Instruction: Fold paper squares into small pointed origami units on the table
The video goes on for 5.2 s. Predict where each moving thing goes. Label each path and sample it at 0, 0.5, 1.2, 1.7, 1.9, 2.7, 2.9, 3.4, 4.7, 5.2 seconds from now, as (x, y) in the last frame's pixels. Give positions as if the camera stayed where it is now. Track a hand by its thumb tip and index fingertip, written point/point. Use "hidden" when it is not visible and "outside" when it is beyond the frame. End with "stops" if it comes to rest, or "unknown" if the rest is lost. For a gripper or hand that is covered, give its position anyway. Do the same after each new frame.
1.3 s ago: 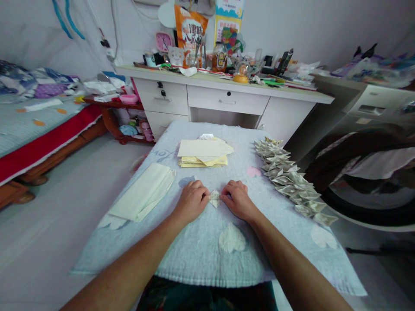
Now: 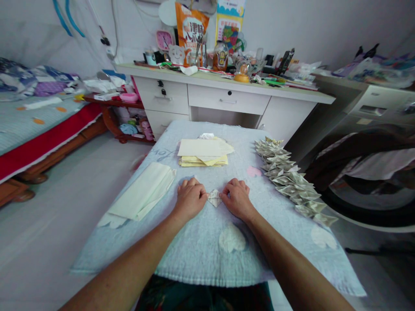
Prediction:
left hand: (206, 194)/(203, 197) (211, 194)/(220, 194) (212, 195)/(219, 193) (212, 196)/(220, 194) (212, 196)/(220, 195) (213, 195)/(214, 188) (213, 196)/(213, 191) (211, 194)/(216, 187) (209, 194)/(214, 192) (210, 195)/(213, 193)
right hand: (220, 194)/(224, 197) (221, 195)/(223, 196) (225, 194)/(224, 196) (224, 197)/(224, 199) (224, 197)/(224, 199) (223, 198)/(224, 196) (224, 198)/(222, 193) (221, 196)/(220, 196) (222, 193)/(223, 185) (221, 192)/(222, 195)

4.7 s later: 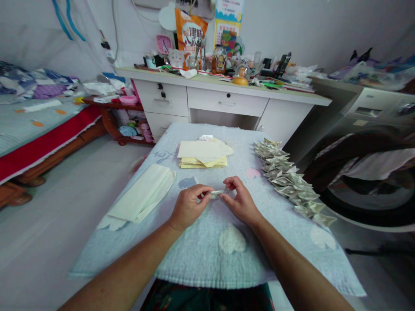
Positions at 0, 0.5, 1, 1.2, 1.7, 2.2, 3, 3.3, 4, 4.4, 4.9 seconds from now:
left hand: (209, 195)/(214, 193) (210, 196)/(213, 194) (212, 195)/(212, 194) (212, 195)/(213, 188) (209, 198)/(215, 192) (217, 202)/(221, 202) (208, 194)/(211, 193) (212, 195)/(212, 193) stops
right hand: (221, 194)/(223, 186) (221, 193)/(221, 196) (220, 195)/(223, 199) (221, 197)/(223, 191) (224, 194)/(225, 197) (226, 195)/(228, 197) (224, 197)/(221, 185) (219, 193)/(218, 196) (220, 194)/(222, 200) (218, 195)/(220, 198) (216, 198)/(218, 196)

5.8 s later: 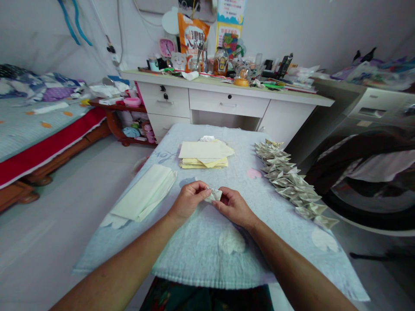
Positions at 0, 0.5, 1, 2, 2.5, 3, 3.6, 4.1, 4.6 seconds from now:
left hand: (212, 191)/(209, 194) (210, 197)/(211, 197) (206, 204)/(214, 204) (209, 199)/(208, 202) (206, 199)/(205, 202) (206, 194)/(212, 192) (211, 198)/(217, 197) stops
right hand: (214, 204)/(215, 203) (223, 198)/(220, 199) (224, 199)/(219, 202) (217, 197)/(220, 199) (216, 197)/(221, 200) (217, 198)/(222, 200) (223, 193)/(224, 196) (216, 198)/(221, 198) (215, 199)/(220, 198)

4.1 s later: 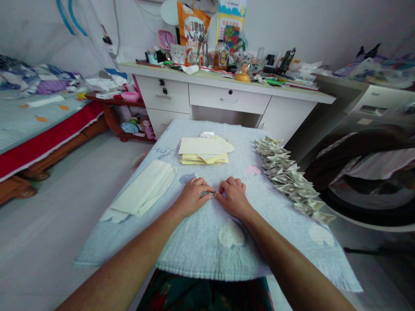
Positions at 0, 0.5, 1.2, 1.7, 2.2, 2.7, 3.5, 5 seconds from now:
small folded pale paper piece: (211, 195) (210, 195) (211, 194) (215, 193) (215, 192) (213, 192) (215, 190) (217, 189)
left hand: (212, 196)/(216, 193) (210, 195)/(216, 192) (208, 196)/(212, 189) (211, 196)/(210, 199) (212, 197)/(209, 199) (214, 197)/(209, 201) (211, 195)/(203, 200) (216, 196)/(216, 186)

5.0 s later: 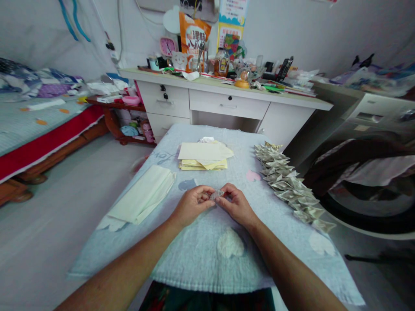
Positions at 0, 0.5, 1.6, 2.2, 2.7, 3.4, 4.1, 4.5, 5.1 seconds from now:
small folded pale paper piece: (217, 196) (217, 195) (213, 195) (211, 197) (212, 199) (213, 202) (215, 201) (215, 204) (214, 206)
left hand: (215, 203)/(215, 193) (216, 203)/(215, 194) (213, 202)/(211, 187) (214, 204)/(213, 200) (215, 204)/(213, 205) (217, 205)/(212, 208) (212, 200)/(212, 189) (212, 203)/(217, 204) (211, 208)/(216, 205)
right hand: (216, 199)/(220, 198) (216, 199)/(219, 198) (219, 200)/(216, 192) (214, 200)/(217, 204) (214, 200)/(217, 204) (215, 200)/(217, 205) (216, 199)/(217, 205) (218, 201)/(220, 204) (220, 211)/(217, 207)

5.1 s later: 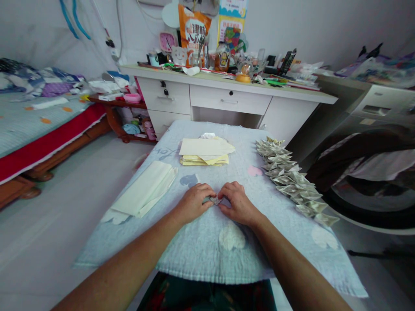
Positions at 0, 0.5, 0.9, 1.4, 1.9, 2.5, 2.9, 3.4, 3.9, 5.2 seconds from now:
right hand: (222, 205)/(219, 201) (217, 205)/(217, 201) (217, 203)/(217, 200) (217, 202)/(218, 205) (217, 202)/(217, 201) (217, 199)/(216, 201) (217, 198)/(216, 201) (217, 199)/(216, 200) (218, 198)/(218, 194) (221, 197)/(221, 200)

